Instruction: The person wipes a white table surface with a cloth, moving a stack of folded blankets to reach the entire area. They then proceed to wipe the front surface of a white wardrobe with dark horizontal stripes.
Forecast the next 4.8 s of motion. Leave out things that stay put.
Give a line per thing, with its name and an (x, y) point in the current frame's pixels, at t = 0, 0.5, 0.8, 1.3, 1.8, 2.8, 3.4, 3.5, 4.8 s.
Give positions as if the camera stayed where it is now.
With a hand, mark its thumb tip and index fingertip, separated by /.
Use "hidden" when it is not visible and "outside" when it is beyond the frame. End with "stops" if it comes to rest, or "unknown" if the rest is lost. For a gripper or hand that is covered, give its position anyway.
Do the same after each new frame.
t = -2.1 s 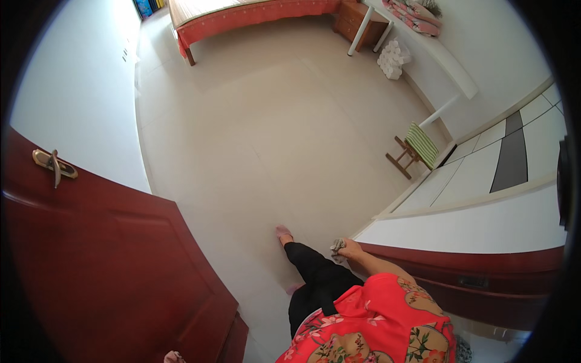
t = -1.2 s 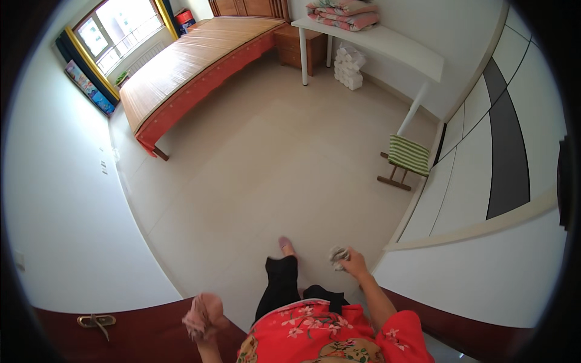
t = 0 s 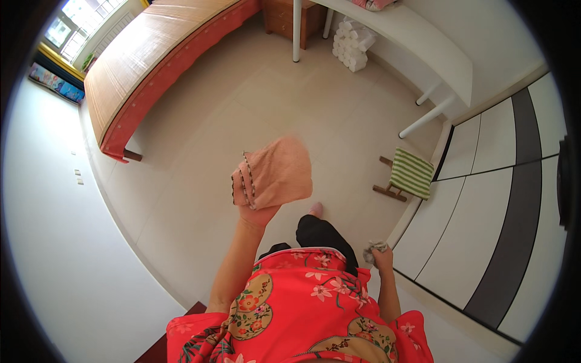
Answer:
pink cloth with dark stitched edge: (273, 174) (306, 99) (312, 73) (347, 59) (384, 18) (380, 28) (373, 26) (366, 24) (372, 31)
crumpled grey-white rag: (374, 251) (344, 133) (341, 101) (368, 74) (400, 34) (408, 52) stops
left hand: (233, 168)/(261, 151) (272, 85)/(298, 78) (317, 84)/(319, 61) (332, 49)/(332, 52) (372, 11)/(362, 9) (391, 34)/(390, 26) (385, 35)/(383, 27) (378, 34)/(377, 25) (383, 40)/(382, 32)
right hand: (372, 249)/(374, 243) (337, 131)/(342, 116) (336, 89)/(334, 91) (365, 67)/(365, 66) (400, 29)/(401, 29) (407, 53)/(412, 50) stops

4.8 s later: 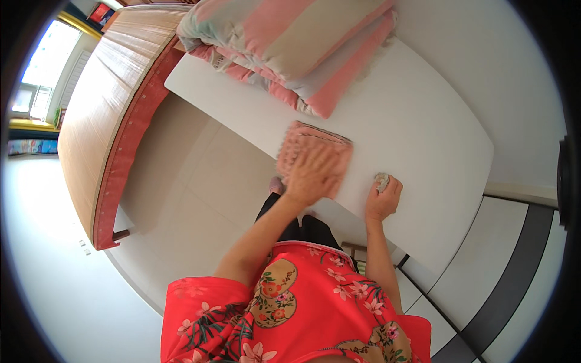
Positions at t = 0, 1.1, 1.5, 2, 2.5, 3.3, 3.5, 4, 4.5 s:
pink cloth with dark stitched edge: (314, 159) (185, 80) (182, 75) (180, 79) (203, 106) (179, 78) (188, 83) (234, 126) (205, 103)
crumpled grey-white rag: (381, 182) (320, 144) (322, 150) (324, 146) (323, 148) (322, 148) (322, 147) (315, 143) (316, 146)
left hand: (332, 178)/(336, 156) (200, 76)/(197, 65) (213, 61)/(209, 53) (181, 77)/(177, 73) (213, 109)/(200, 100) (202, 61)/(197, 52) (205, 75)/(200, 63) (250, 132)/(235, 116) (219, 104)/(204, 92)
right hand: (380, 183)/(389, 176) (319, 146)/(321, 133) (321, 151)/(324, 138) (322, 146)/(324, 135) (322, 149)/(325, 137) (322, 147)/(324, 137) (320, 146)/(323, 136) (313, 144)/(315, 133) (314, 145)/(316, 136)

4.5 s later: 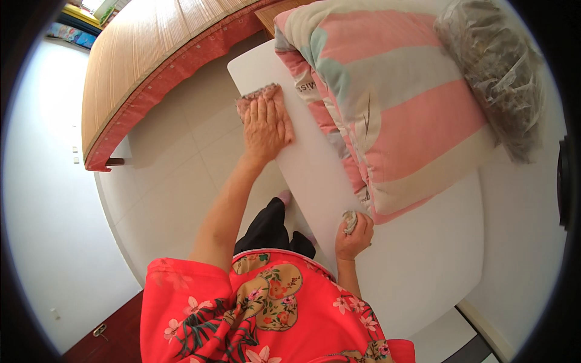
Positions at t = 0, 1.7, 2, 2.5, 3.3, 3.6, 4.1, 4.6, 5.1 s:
pink cloth with dark stitched edge: (265, 113) (266, 93) (296, 149) (340, 234) (288, 141) (263, 120) (238, 71) stops
crumpled grey-white rag: (350, 221) (347, 219) (346, 214) (401, 306) (399, 304) (392, 295) (374, 284) (376, 285) (377, 280)
left hand: (280, 121)/(270, 100) (289, 98)/(277, 79) (323, 159)/(319, 135) (361, 253)/(369, 234) (302, 143)/(280, 124) (276, 112)/(250, 103) (245, 57)/(230, 55) (281, 41)/(271, 40) (251, 65)/(234, 68)
right hand: (349, 218)/(355, 212) (345, 220)/(354, 212) (343, 217)/(353, 208) (400, 303)/(407, 301) (398, 304)/(405, 302) (388, 294)/(397, 291) (372, 283)/(382, 278) (374, 284)/(384, 278) (375, 279)/(385, 275)

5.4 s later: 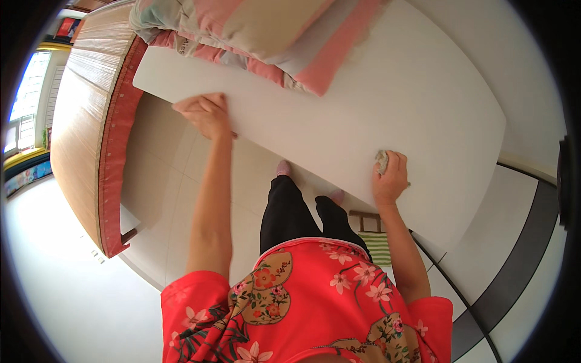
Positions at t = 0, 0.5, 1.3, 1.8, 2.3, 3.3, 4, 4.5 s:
pink cloth with dark stitched edge: (203, 107) (339, 179) (413, 170) (418, 176) (365, 154) (365, 165) (370, 168) (475, 200)
crumpled grey-white rag: (382, 162) (388, 166) (449, 229) (348, 177) (300, 116) (293, 116) (289, 114) (283, 110)
left hand: (202, 96)/(182, 109) (350, 172)/(316, 171) (415, 202)/(404, 170) (350, 177)/(349, 168) (301, 120)/(289, 116) (294, 118)/(281, 112) (288, 115)/(276, 110) (286, 110)/(271, 107)
right hand: (380, 163)/(387, 152) (393, 158)/(395, 151) (452, 222)/(453, 216) (410, 193)/(426, 167) (347, 174)/(349, 151) (349, 185)/(356, 163) (346, 182)/(359, 160) (469, 185)/(476, 185)

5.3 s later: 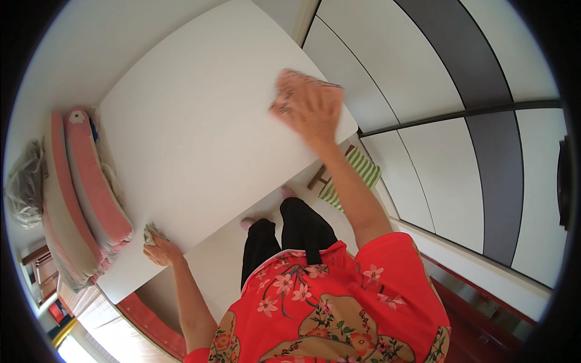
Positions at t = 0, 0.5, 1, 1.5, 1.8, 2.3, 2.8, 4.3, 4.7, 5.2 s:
pink cloth with dark stitched edge: (307, 100) (328, 140) (195, 232) (297, 153) (330, 127) (342, 113) (289, 55) (312, 83) (342, 121) (287, 54)
crumpled grey-white rag: (153, 235) (155, 227) (157, 221) (156, 221) (155, 224) (197, 148) (223, 123) stops
left hand: (151, 233)/(149, 240) (153, 226)/(152, 233) (156, 220)/(151, 226) (156, 220)/(152, 226) (155, 222)/(151, 228) (194, 153)/(187, 150) (221, 129)/(213, 120) (221, 130)/(211, 122) (220, 127)/(212, 121) (222, 131)/(214, 123)
right hand: (293, 112)/(296, 99) (318, 140)/(345, 142) (187, 234)/(191, 233) (288, 153)/(299, 155) (321, 125)/(332, 135) (339, 110)/(339, 113) (286, 56)/(293, 64) (310, 88)/(320, 91) (336, 126)/(345, 127) (285, 49)/(283, 55)

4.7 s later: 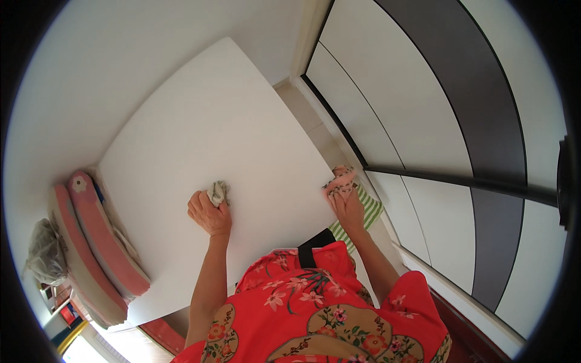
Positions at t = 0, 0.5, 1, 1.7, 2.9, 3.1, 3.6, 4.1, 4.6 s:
pink cloth with dark stitched edge: (340, 185) (283, 108) (268, 89) (341, 190) (227, 47) (240, 75) (304, 186) (220, 79) (235, 137)
crumpled grey-white rag: (218, 192) (221, 195) (223, 195) (221, 194) (229, 198) stops
left hand: (218, 196)/(209, 191) (220, 201)/(212, 193) (221, 201)/(212, 193) (220, 200)/(211, 192) (228, 205)/(217, 195) (227, 205)/(217, 194) (228, 205)/(217, 194) (229, 207)/(218, 196) (227, 203)/(217, 194)
right hand: (333, 193)/(343, 189) (280, 104)/(279, 107) (265, 95)/(276, 89) (337, 187)/(336, 183) (226, 58)/(234, 47) (242, 88)/(242, 70) (307, 207)/(294, 188) (217, 94)/(208, 73) (239, 156)/(228, 137)

